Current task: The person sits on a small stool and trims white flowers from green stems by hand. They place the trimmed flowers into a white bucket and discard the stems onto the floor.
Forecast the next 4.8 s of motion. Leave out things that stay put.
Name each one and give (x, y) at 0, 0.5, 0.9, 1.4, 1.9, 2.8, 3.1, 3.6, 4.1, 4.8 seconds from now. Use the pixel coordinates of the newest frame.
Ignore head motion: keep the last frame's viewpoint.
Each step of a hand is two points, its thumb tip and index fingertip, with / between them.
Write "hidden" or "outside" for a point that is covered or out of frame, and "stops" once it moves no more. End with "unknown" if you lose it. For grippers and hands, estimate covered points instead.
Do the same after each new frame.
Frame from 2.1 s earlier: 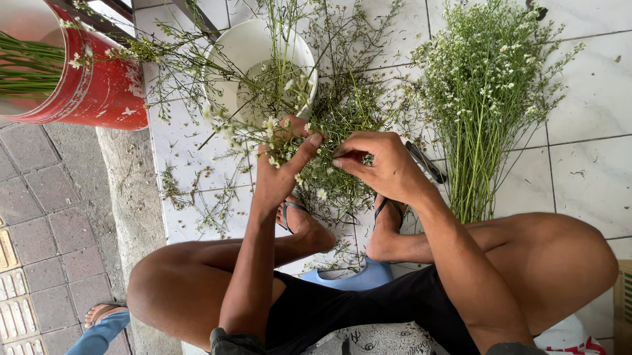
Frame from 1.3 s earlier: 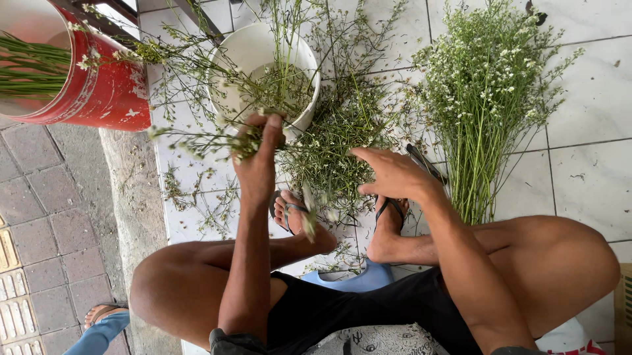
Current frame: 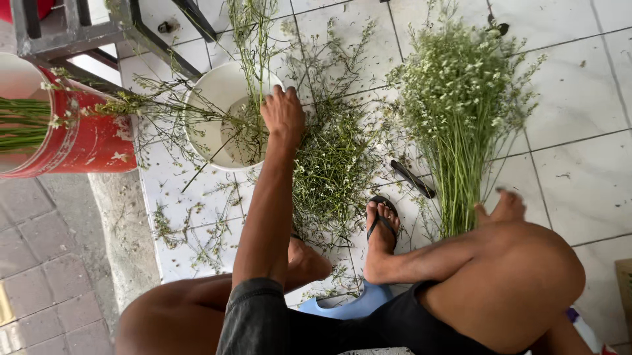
thin stem with white flowers: hidden hidden (328, 149) (315, 149) (288, 104) (338, 131) (332, 117) (372, 140) (340, 147) (332, 161)
left hand: (290, 108)/(291, 96) (290, 111)/(293, 107) (315, 196)/(315, 191) (318, 160)/(314, 155) (299, 147)/(303, 143) (314, 178)/(318, 177) (309, 177)/(313, 173) (328, 178)/(321, 152) (305, 182)/(308, 172) (308, 180)/(315, 172)
right hand: (476, 204)/(497, 188) (330, 83)/(343, 99) (339, 152)/(332, 159) (332, 197)/(325, 195) (336, 191)/(343, 178) (334, 151)/(328, 146) (371, 135)/(355, 146) (334, 166)/(338, 166) (358, 158)/(357, 155) (325, 173)/(322, 168)

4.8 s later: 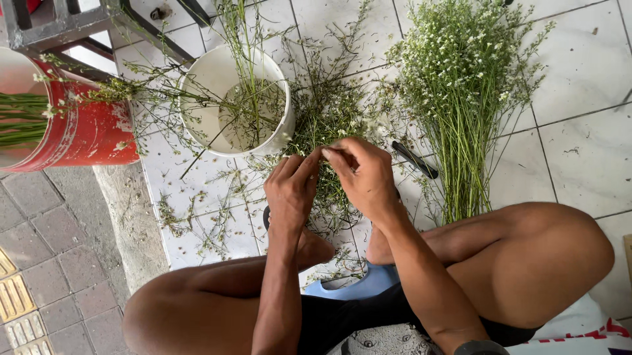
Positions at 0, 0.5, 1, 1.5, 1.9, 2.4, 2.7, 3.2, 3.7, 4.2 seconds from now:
thin stem with white flowers: (338, 140) (358, 128) (355, 124) (354, 127) (360, 132) (373, 136) (364, 142) (367, 132) (358, 134) (367, 135)
left hand: (314, 161)/(321, 152) (312, 158)/(317, 148) (308, 159)/(316, 146) (304, 157)/(314, 145) (315, 160)/(324, 148) (317, 164)/(325, 153) (329, 169)/(333, 161) stops
right hand: (331, 153)/(328, 148) (363, 144)/(357, 153) (385, 136)/(374, 140) (400, 129)/(392, 129) (374, 122)/(374, 122) (419, 107)/(401, 116) (359, 150)/(357, 147) (394, 126)/(386, 134) (363, 134)/(363, 142) (401, 118)/(390, 130)

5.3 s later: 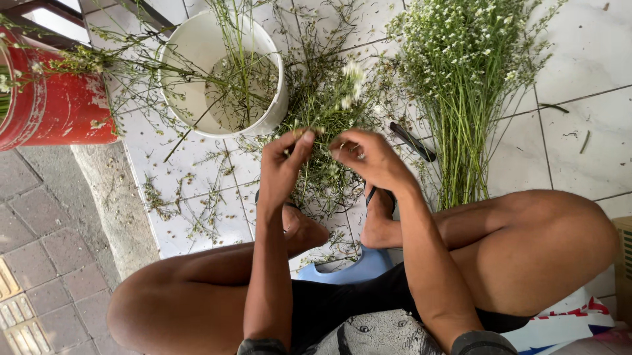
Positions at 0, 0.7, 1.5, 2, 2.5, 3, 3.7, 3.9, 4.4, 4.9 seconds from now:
thin stem with white flowers: (346, 97) (235, 37) (268, 105) (260, 95) (266, 106) (189, 84) (175, 98) (152, 105) (180, 93) (202, 100)
left hand: (312, 135)/(319, 151) (242, 34)/(265, 18) (275, 124)/(285, 121) (281, 123)/(290, 117) (282, 130)/(287, 117) (284, 130)/(291, 127) (257, 125)/(277, 119) (248, 126)/(268, 119) (263, 130)/(285, 129) (259, 124)/(280, 131)
right hand: (334, 156)/(330, 148) (322, 145)/(315, 144) (319, 149)/(317, 146) (303, 156)/(303, 145) (312, 146)/(307, 139) (317, 156)/(312, 153) (341, 133)/(339, 132) (366, 131)/(366, 124) (316, 161)/(314, 162) (292, 166)/(287, 162)

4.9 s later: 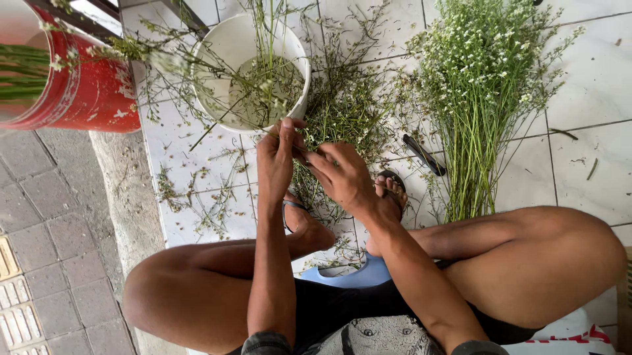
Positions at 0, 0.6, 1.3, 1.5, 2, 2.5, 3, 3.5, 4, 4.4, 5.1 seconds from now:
thin stem with white flowers: (237, 94) (244, 102) (253, 101) (251, 98) (248, 101) (282, 92) (274, 101) (244, 99) (266, 99) (269, 100) (250, 109)
left hand: (289, 121)/(306, 130) (267, 115)/(297, 122) (311, 130)/(338, 138) (312, 130)/(337, 137) (320, 136)/(337, 147) (336, 157)/(331, 138) (297, 134)/(307, 138) (277, 125)/(288, 130) (293, 128)/(300, 131) (295, 127)/(304, 130) (286, 124)/(290, 132)
right hand: (312, 165)/(309, 160) (335, 152)/(335, 154) (326, 154)/(321, 153) (344, 147)/(343, 148) (350, 117)/(348, 110) (315, 142)/(318, 140) (313, 142)/(311, 139) (330, 142)/(335, 146) (313, 150)/(309, 147) (314, 147)/(312, 140) (318, 148)/(316, 145)

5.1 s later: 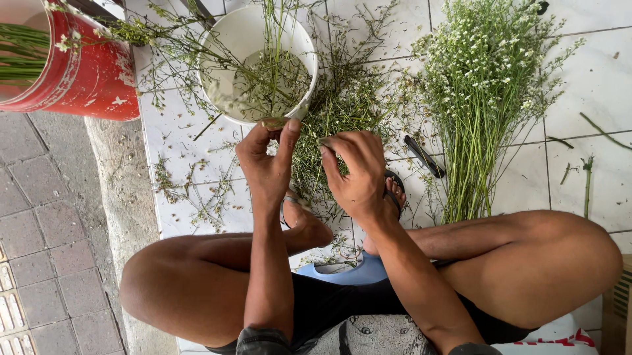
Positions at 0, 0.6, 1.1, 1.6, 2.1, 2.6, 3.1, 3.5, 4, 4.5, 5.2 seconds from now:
thin stem with white flowers: (259, 104) (272, 99) (272, 93) (293, 85) (306, 82) (335, 101) (353, 112) (356, 109) (351, 110) (336, 109) (354, 113)
left hand: (294, 120)/(298, 128) (313, 133)/(304, 119) (302, 126)/(309, 126) (314, 132)/(319, 130) (308, 126)/(314, 122) (333, 151)/(335, 146) (351, 161)/(353, 162) (345, 158)/(347, 158) (341, 156)/(343, 154) (338, 153)/(341, 150) (348, 159)/(349, 158)
right hand: (325, 146)/(322, 143) (324, 147)/(320, 143) (333, 146)/(332, 146) (316, 120)/(318, 117) (323, 130)/(323, 130) (344, 138)/(342, 137) (371, 127)/(365, 123) (379, 139)/(368, 144) (356, 159)/(352, 158) (355, 165)/(352, 161) (380, 127)/(382, 124)

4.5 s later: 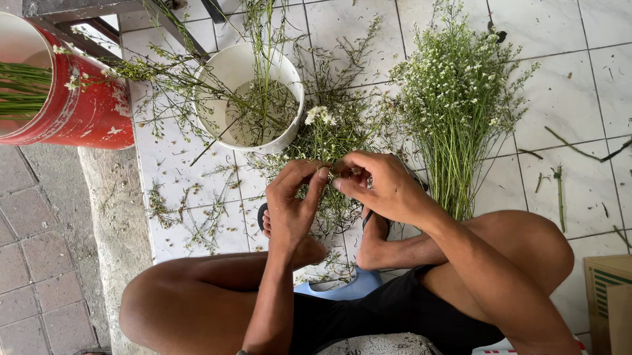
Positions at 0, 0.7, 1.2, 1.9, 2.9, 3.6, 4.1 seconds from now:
thin stem with white flowers: (322, 132) (339, 135) (345, 135) (301, 58) hidden hidden hidden
left hand: (326, 171)/(329, 169) (335, 176)/(335, 175) (337, 175)/(339, 177) (320, 115)/(328, 117) (318, 168)/(312, 167) (342, 163)/(344, 163) (313, 146)/(313, 149)
right hand: (341, 182)/(339, 178) (362, 147)/(363, 144) (350, 156)/(350, 159) (354, 168)/(354, 143) (383, 159)/(386, 153) (350, 165)/(350, 168) (361, 177)/(364, 174)

